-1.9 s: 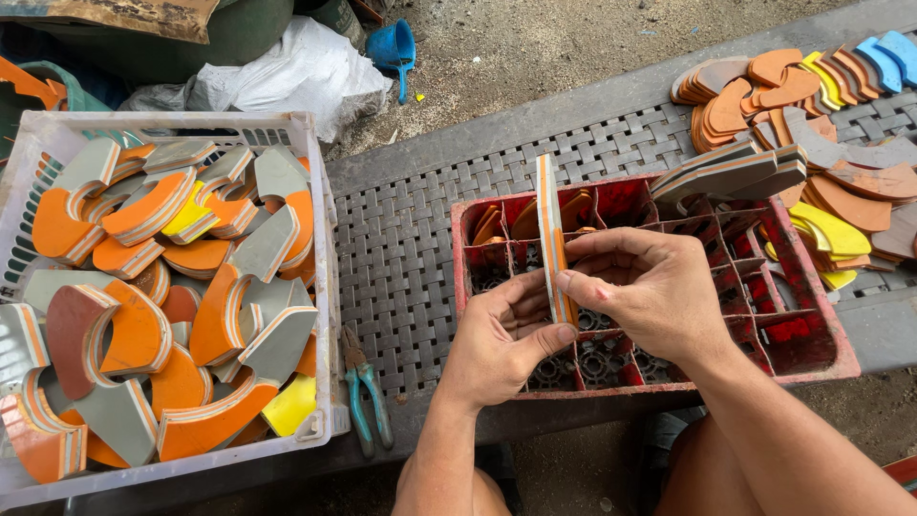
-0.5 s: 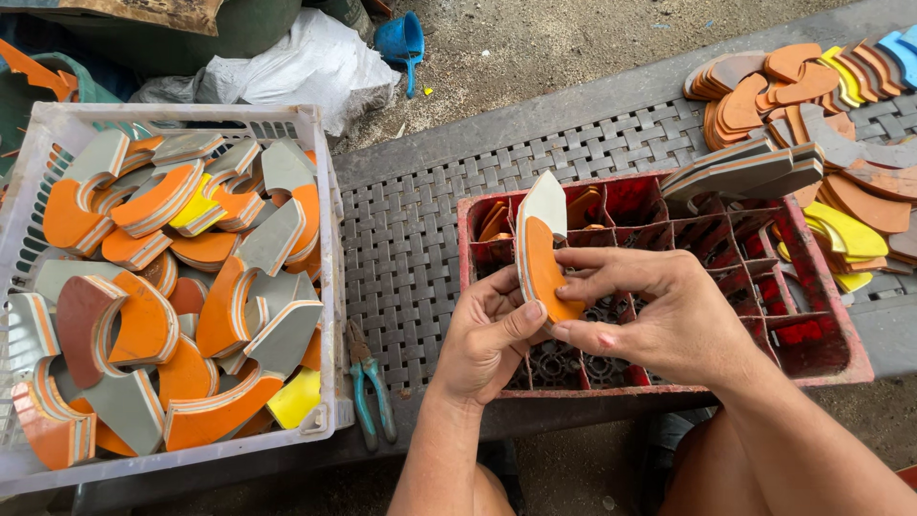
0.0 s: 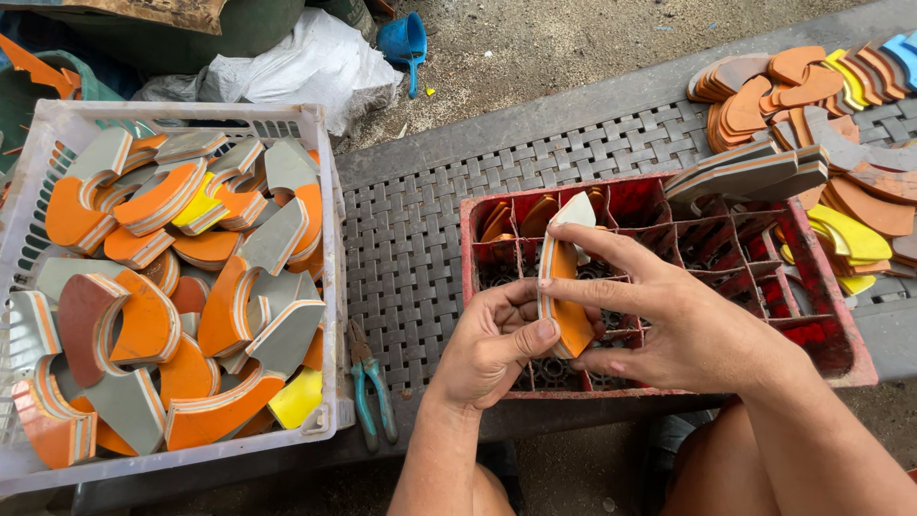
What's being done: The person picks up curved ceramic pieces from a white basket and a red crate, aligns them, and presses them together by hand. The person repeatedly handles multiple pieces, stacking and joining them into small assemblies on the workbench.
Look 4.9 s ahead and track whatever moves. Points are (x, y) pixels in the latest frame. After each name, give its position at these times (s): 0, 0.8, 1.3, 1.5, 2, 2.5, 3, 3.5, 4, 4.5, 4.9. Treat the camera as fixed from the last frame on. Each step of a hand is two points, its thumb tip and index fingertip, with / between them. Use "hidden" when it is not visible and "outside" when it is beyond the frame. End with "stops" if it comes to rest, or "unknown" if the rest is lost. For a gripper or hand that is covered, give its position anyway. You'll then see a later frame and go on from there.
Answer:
grey layered knife-shaped piece: (563, 258) (563, 267) (559, 260) (560, 267) (561, 268) (560, 269) (618, 240) (620, 248) (625, 243) (618, 244) (596, 249)
curved orange handle piece: (569, 301) (567, 309) (562, 315) (568, 322) (564, 332) (550, 340) (568, 292) (574, 304) (573, 301) (572, 294) (565, 286)
left hand: (553, 325)/(577, 289) (548, 320)/(570, 287) (543, 345)/(571, 295) (548, 351)/(578, 302) (545, 363)/(574, 310) (526, 393)/(576, 327) (581, 310)/(581, 301) (574, 321)/(595, 325) (573, 318)/(592, 320) (577, 305)/(586, 282) (580, 314)/(578, 275)
right hand: (585, 372)/(541, 293) (591, 364)/(550, 311) (595, 405)/(559, 310) (592, 380)/(548, 303) (590, 390)/(546, 315) (656, 257)/(622, 182) (597, 258)/(607, 226) (596, 291)/(573, 234) (592, 288)/(576, 242) (587, 279)/(579, 233) (571, 275)/(570, 249)

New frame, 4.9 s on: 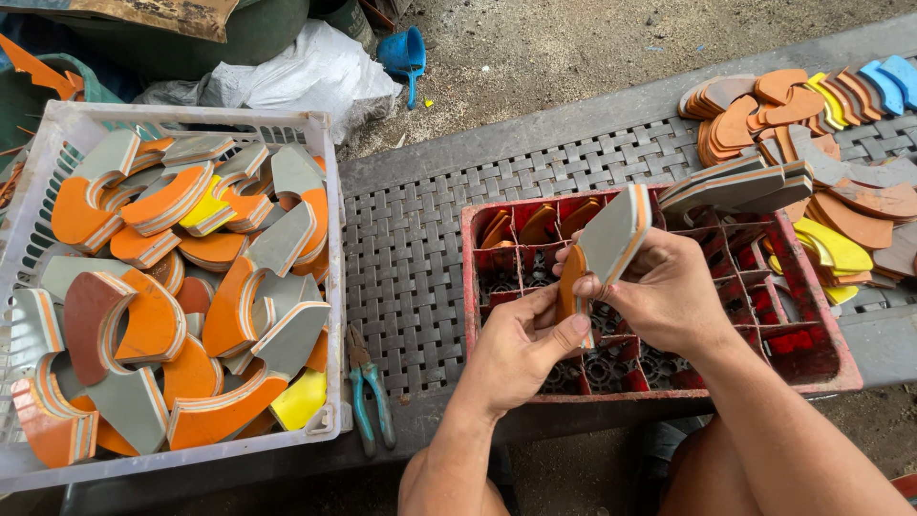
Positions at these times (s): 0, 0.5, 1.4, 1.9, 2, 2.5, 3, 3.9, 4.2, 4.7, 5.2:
grey layered knife-shaped piece: (602, 255) (592, 253) (588, 251) (586, 246) (584, 246) (569, 259) (574, 255) (623, 240) (655, 253) (673, 242) (655, 241)
curved orange handle piece: (570, 291) (567, 289) (565, 287) (564, 285) (565, 285) (564, 299) (569, 297) (592, 299) (607, 308) (614, 299) (599, 276)
left hand: (586, 318)/(582, 281) (582, 320)/(582, 296) (581, 318)/(582, 300) (579, 316)/(580, 300) (577, 317)/(585, 304) (572, 317)/(590, 314) (582, 325)/(599, 320) (588, 308)/(591, 292) (595, 328)/(594, 277) (606, 329)/(622, 310) (600, 320)/(589, 288)
right hand: (577, 280)/(575, 254) (573, 275)/(569, 250) (570, 278)/(567, 246) (569, 277)/(566, 243) (566, 273)/(565, 240) (571, 366)/(553, 226) (578, 364)/(556, 237) (662, 330)/(569, 217) (630, 312)/(587, 248) (649, 293)/(607, 244) (610, 276)/(598, 229)

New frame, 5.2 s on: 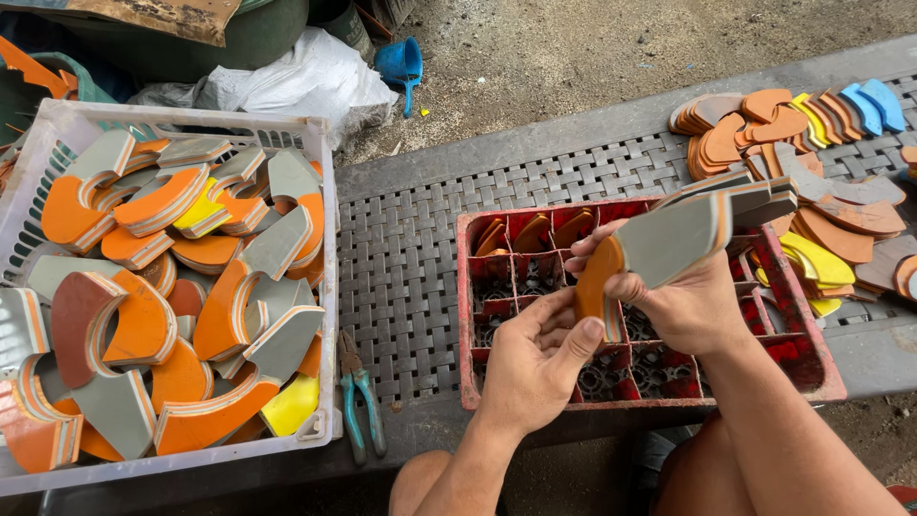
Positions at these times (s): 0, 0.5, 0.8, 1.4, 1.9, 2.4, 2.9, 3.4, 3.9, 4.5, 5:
grey layered knife-shaped piece: (652, 251) (643, 258) (694, 205) (606, 264) (602, 262) (605, 266) (617, 269) (638, 229) (651, 236) (660, 234) (654, 266)
curved orange handle piece: (598, 284) (571, 291) (549, 296) (573, 295) (575, 296) (579, 296) (578, 300) (595, 296) (600, 295) (598, 287) (577, 293)
left hand: (598, 327)/(586, 295) (584, 322)/(593, 303) (558, 313)/(578, 309) (585, 323)/(580, 312) (588, 328)/(582, 316) (589, 329)/(578, 316) (592, 330)/(583, 318) (578, 315)/(585, 304) (589, 328)/(574, 321) (572, 316)/(579, 296) (589, 322)/(571, 284)
right hand: (609, 284)/(597, 237) (615, 286)/(594, 245) (667, 226)/(648, 197) (584, 283)/(576, 247) (580, 287)/(571, 254) (582, 293)/(574, 262) (584, 294)/(577, 258) (613, 264)/(587, 231) (606, 279)/(582, 251) (629, 278)/(600, 232) (591, 296)/(590, 250)

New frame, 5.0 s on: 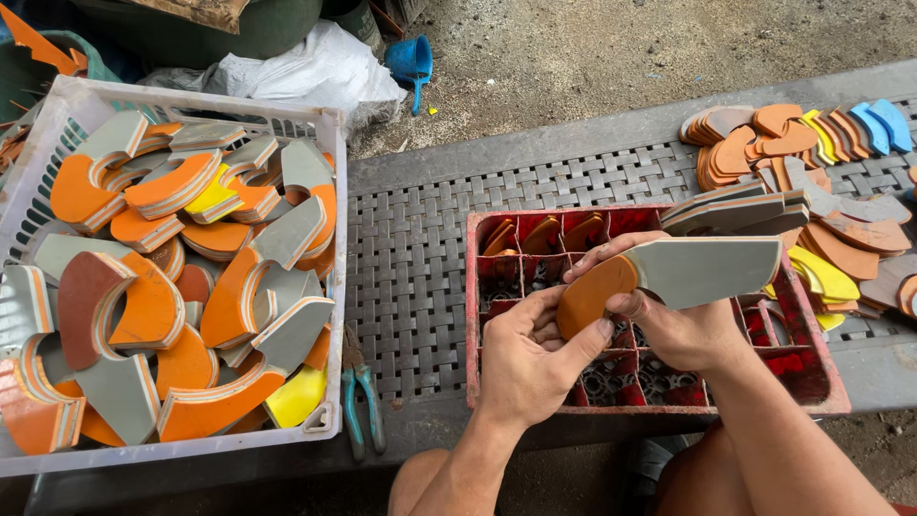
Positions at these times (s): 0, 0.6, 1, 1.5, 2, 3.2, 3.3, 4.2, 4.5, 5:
grey layered knife-shaped piece: (671, 272) (661, 273) (655, 276) (674, 254) (691, 258) (668, 263) (655, 273) (621, 258) (589, 279) (591, 307)
curved orange handle piece: (592, 297) (592, 299) (590, 301) (609, 301) (617, 308) (640, 330) (640, 337) (592, 313) (580, 341) (583, 361)
left hand: (604, 326)/(584, 287) (615, 334)/(587, 280) (611, 340)/(587, 300) (595, 317)/(591, 306) (590, 322)/(594, 314) (606, 345)/(607, 331) (607, 356)/(608, 337) (575, 296)/(600, 318) (568, 300)/(606, 320) (589, 320)/(610, 347)
right hand: (607, 300)/(607, 254) (605, 301)/(598, 254) (601, 304)/(593, 265) (629, 263)/(600, 247) (658, 318)/(618, 261) (676, 269)/(619, 259) (671, 276)/(610, 270) (578, 253)/(585, 272) (552, 276)/(576, 279) (626, 249)/(590, 314)

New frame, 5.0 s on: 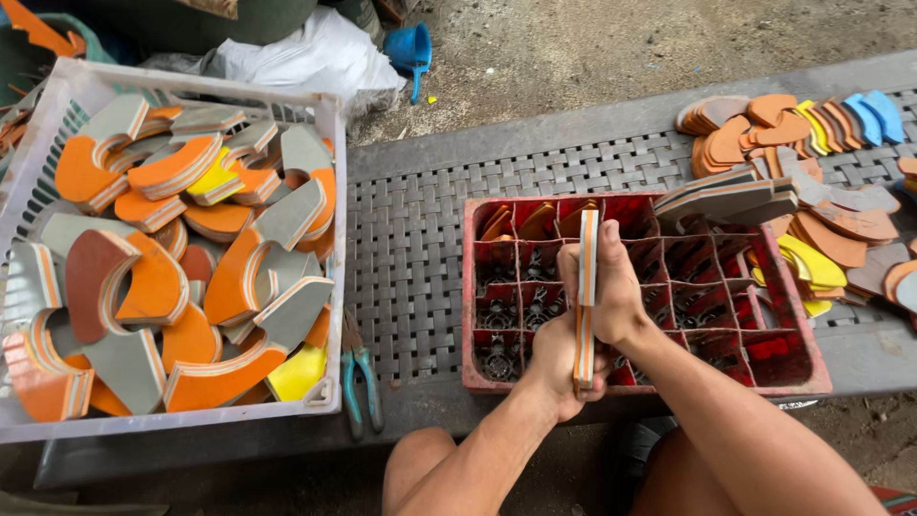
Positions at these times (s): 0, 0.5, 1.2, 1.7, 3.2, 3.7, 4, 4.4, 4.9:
grey layered knife-shaped piece: (586, 291) (492, 252) (369, 232) (407, 257) (559, 261) (555, 256) (554, 256) (556, 256) (564, 253)
left hand: (584, 305)/(604, 332) (447, 257)/(518, 270) (380, 268)/(398, 257) (428, 266)/(444, 244) (562, 293)/(573, 280) (557, 291)/(570, 276) (559, 291)/(570, 274) (571, 294)/(585, 279) (572, 296)/(596, 278)
right hand: (621, 232)/(584, 299) (557, 217)/(556, 217) (620, 196)/(624, 182) (600, 232)/(597, 225) (593, 302)/(585, 258) (589, 302)/(583, 255) (588, 299)/(583, 256) (590, 296)/(588, 255) (597, 295)/(596, 257)

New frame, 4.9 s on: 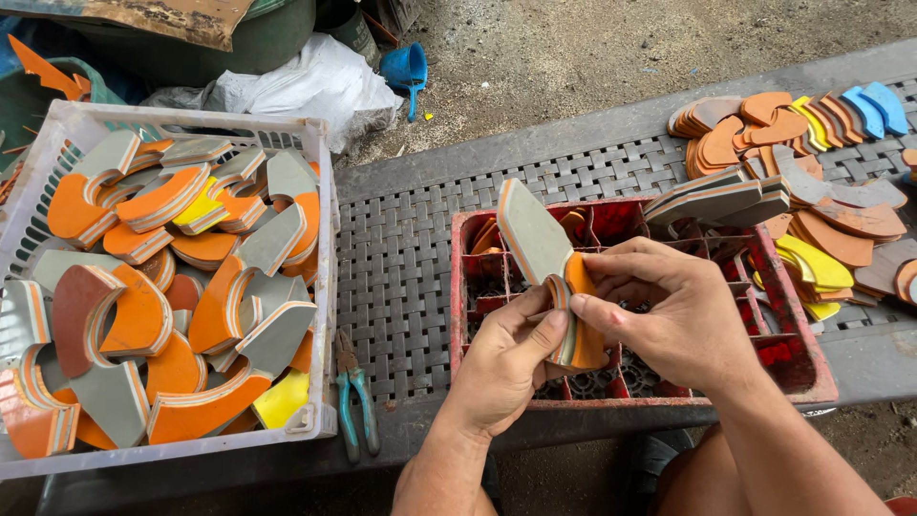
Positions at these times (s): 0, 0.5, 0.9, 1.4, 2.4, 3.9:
grey layered knife-shaped piece: (546, 262) (552, 258) (551, 255) (556, 258) (565, 248) (541, 250)
curved orange handle piece: hidden hidden hidden (560, 321) (551, 292) hidden
curved orange handle piece: (585, 311) (581, 307) (577, 308) (579, 309) (578, 323) (564, 310)
left hand: (554, 306)/(582, 286) (566, 309)/(576, 276) (572, 309)/(579, 280) (580, 311)/(583, 272) (566, 302)/(519, 261) (547, 304)/(545, 273)
right hand: (580, 304)/(579, 265) (582, 301)/(581, 270) (578, 296)/(580, 273) (581, 296)/(574, 276) (564, 277)/(547, 275) (569, 276)/(550, 270)

